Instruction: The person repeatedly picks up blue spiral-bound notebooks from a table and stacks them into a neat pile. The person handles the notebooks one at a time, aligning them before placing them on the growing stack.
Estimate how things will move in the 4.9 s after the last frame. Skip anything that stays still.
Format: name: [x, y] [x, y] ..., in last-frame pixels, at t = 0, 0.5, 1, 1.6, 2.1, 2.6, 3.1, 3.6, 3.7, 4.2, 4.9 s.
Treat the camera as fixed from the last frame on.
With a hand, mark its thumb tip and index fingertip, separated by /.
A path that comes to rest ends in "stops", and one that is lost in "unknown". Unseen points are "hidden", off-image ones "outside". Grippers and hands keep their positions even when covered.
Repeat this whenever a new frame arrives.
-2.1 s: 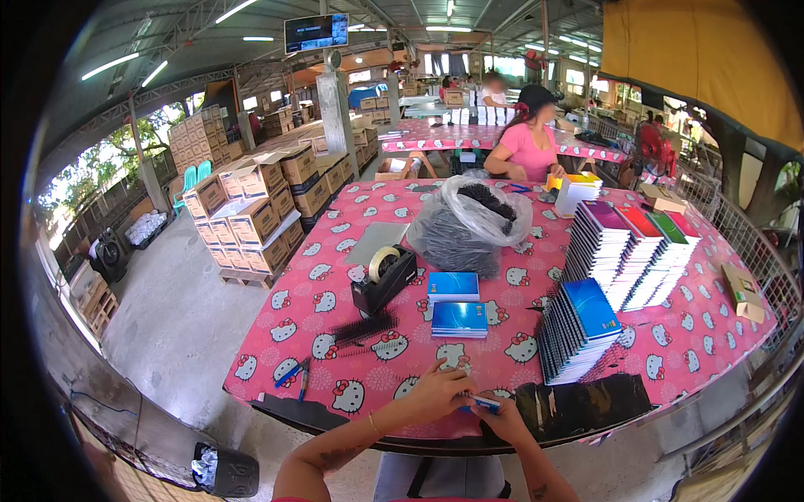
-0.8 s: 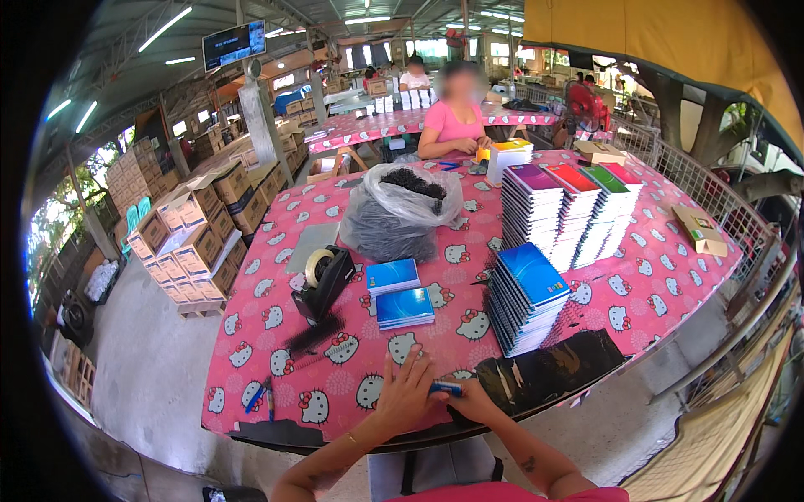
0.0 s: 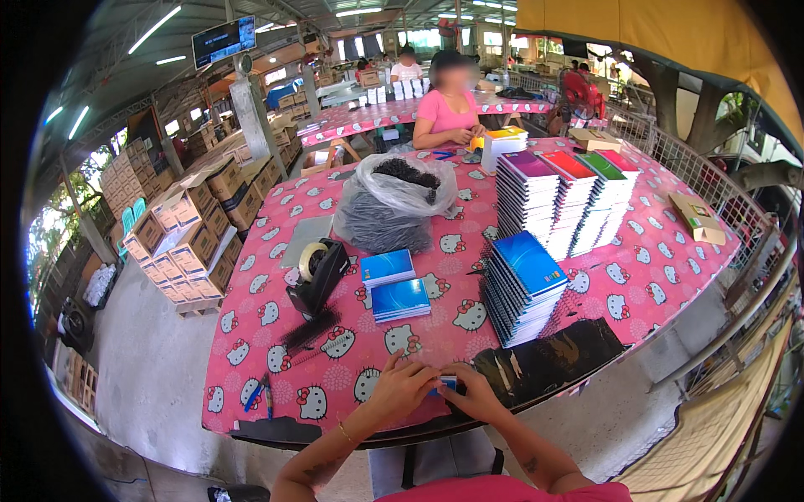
blue spiral notebook: [433, 384] [433, 384] [423, 373] [439, 369] [447, 376] [436, 373] [447, 374] [443, 376] [447, 378] [453, 379] [528, 255]
left hand: [436, 384]/[436, 371] [436, 385]/[439, 374] [457, 409]/[439, 370] [446, 371]/[450, 360] [453, 376]/[455, 363] [446, 379]/[436, 364] [448, 372]/[443, 364] [444, 377]/[443, 367] [445, 375]/[445, 366] [444, 378]/[444, 366] [439, 324]/[440, 310]
right hand: [440, 390]/[440, 373] [441, 388]/[439, 372] [441, 383]/[445, 373] [443, 376]/[443, 369] [444, 382]/[445, 367] [446, 380]/[450, 362] [459, 375]/[458, 358] [458, 372]/[455, 362] [461, 375]/[458, 365] [465, 361]/[470, 354] [537, 255]/[543, 236]

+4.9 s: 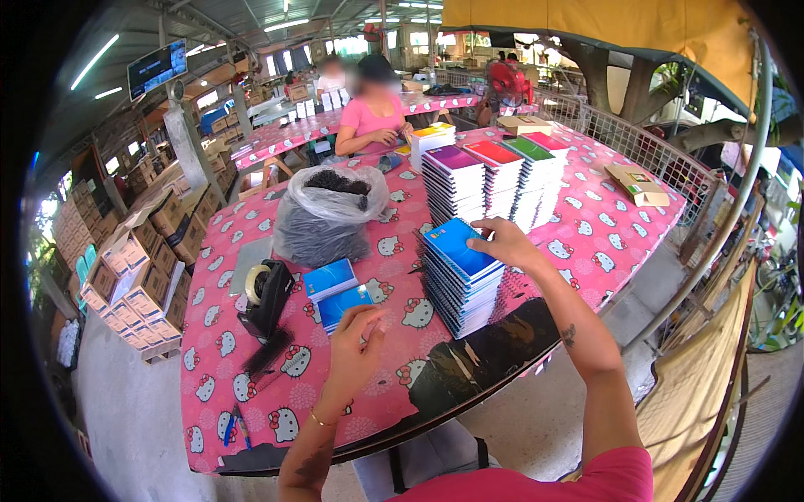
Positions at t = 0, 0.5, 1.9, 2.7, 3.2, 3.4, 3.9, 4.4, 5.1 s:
blue spiral notebook: [343, 305] [347, 305] [381, 368] [379, 381] [379, 380] [379, 381] [381, 380] [375, 380] [374, 380]
left hand: [384, 328]/[382, 314] [342, 329]/[345, 318] [309, 359]/[302, 343] [320, 377]/[319, 373] [343, 384]/[341, 377] [344, 383]/[341, 376] [341, 379]/[340, 372] [339, 380]/[336, 373] [379, 406]/[347, 378]
right hand: [470, 244]/[474, 225] [415, 327]/[412, 294] [393, 373]/[387, 360] [389, 382]/[382, 370] [391, 382]/[383, 370] [390, 383]/[382, 370] [392, 382]/[384, 370] [387, 382]/[378, 371] [384, 379]/[379, 365]

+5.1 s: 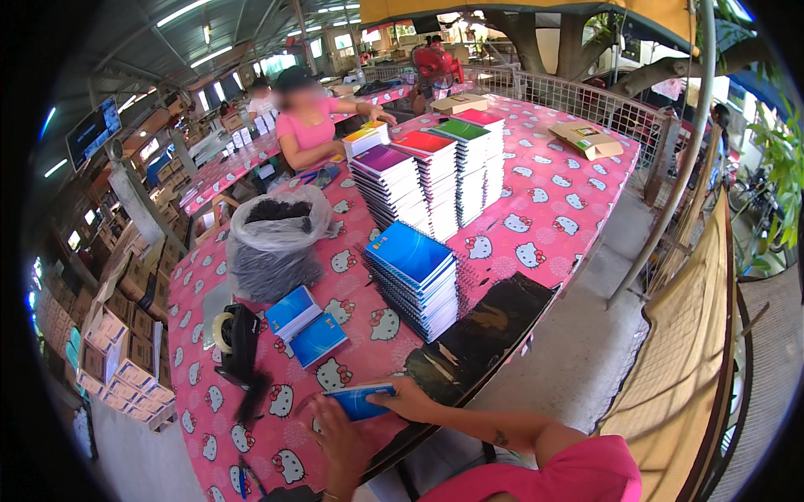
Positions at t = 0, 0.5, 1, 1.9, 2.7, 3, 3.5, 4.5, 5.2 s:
blue spiral notebook: [359, 402] [369, 401] [369, 403] [369, 407] [387, 404] [386, 402] [361, 328] [417, 247] [407, 250]
left hand: [373, 425]/[334, 405] [366, 412]/[327, 389] [370, 397]/[328, 371] [412, 428]/[386, 403] [385, 400]/[378, 394] [383, 401]/[377, 396] [342, 351]/[343, 333] [425, 268]/[422, 248] [355, 248]/[351, 233]
right hand: [369, 398]/[361, 385] [372, 400]/[364, 389] [372, 405]/[363, 394] [388, 404]/[375, 392] [397, 398]/[389, 388] [395, 393]/[391, 388] [434, 316]/[436, 293] [448, 266]/[456, 237] [403, 266]/[410, 259]

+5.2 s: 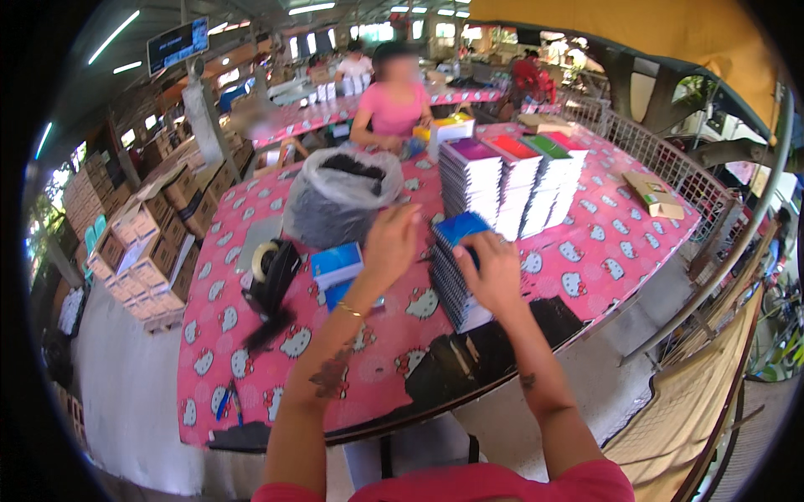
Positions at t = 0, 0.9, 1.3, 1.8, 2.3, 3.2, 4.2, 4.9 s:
blue spiral notebook: [342, 295] [388, 354] [387, 356] [381, 356] [383, 356] [385, 359] [374, 363] [376, 361]
left hand: [418, 222]/[418, 208] [366, 360]/[367, 335] [275, 333]/[272, 315] [322, 346]/[318, 334] [349, 367]/[342, 358] [346, 356]/[344, 350] [362, 364]/[333, 331] [383, 387]/[354, 350]
right hand: [460, 251]/[468, 247] [391, 355]/[396, 340] [391, 360]/[393, 344] [389, 360]/[381, 344] [389, 360]/[381, 346] [393, 362]/[385, 349] [381, 364]/[375, 351] [380, 364]/[377, 351]

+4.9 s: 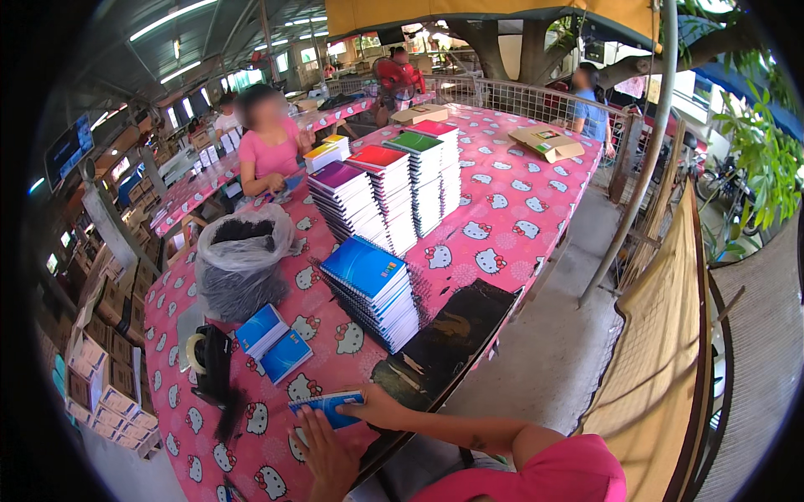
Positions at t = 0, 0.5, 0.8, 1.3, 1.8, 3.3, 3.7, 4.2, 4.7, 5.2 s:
blue spiral notebook: [328, 410] [323, 413] [322, 411] [339, 416] [326, 422] [351, 413] [350, 409] [327, 323] [364, 250] [359, 262]
left hand: [348, 430]/[307, 407] [353, 429]/[311, 405] [362, 434]/[322, 406] [339, 416]/[334, 410] [372, 431]/[335, 408] [353, 409]/[344, 400] [353, 412]/[344, 399] [349, 343]/[335, 320] [358, 233]/[346, 214] [352, 279]/[332, 262]
right hand: [336, 410]/[328, 399] [334, 417]/[323, 406] [334, 414]/[321, 402] [345, 423]/[339, 416] [349, 422]/[338, 415] [367, 393]/[365, 392] [362, 389]/[364, 384] [379, 369]/[372, 323] [390, 242]/[382, 216] [379, 257]/[367, 232]

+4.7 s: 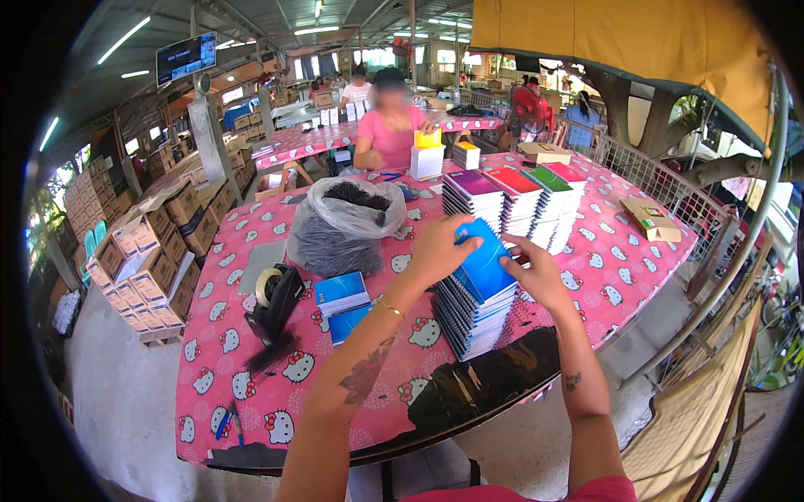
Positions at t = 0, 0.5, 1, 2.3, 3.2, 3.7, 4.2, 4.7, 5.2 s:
blue spiral notebook: [348, 324] [348, 324] [353, 323] [393, 387] [396, 387] [396, 383] [396, 383] [394, 391] [386, 400]
left hand: [479, 243]/[472, 222] [458, 281]/[444, 259] [358, 342]/[360, 327] [328, 381]/[326, 366] [353, 384]/[349, 376] [384, 406]/[362, 375] [391, 401]/[363, 367] [393, 395]/[368, 364] [372, 396]/[370, 384]
right hand: [505, 261]/[505, 236] [487, 271]/[482, 245] [529, 292]/[530, 266] [404, 386]/[402, 372] [405, 391]/[400, 381] [402, 382]/[398, 370] [401, 383]/[396, 370] [397, 393]/[392, 382] [392, 401]/[384, 389]

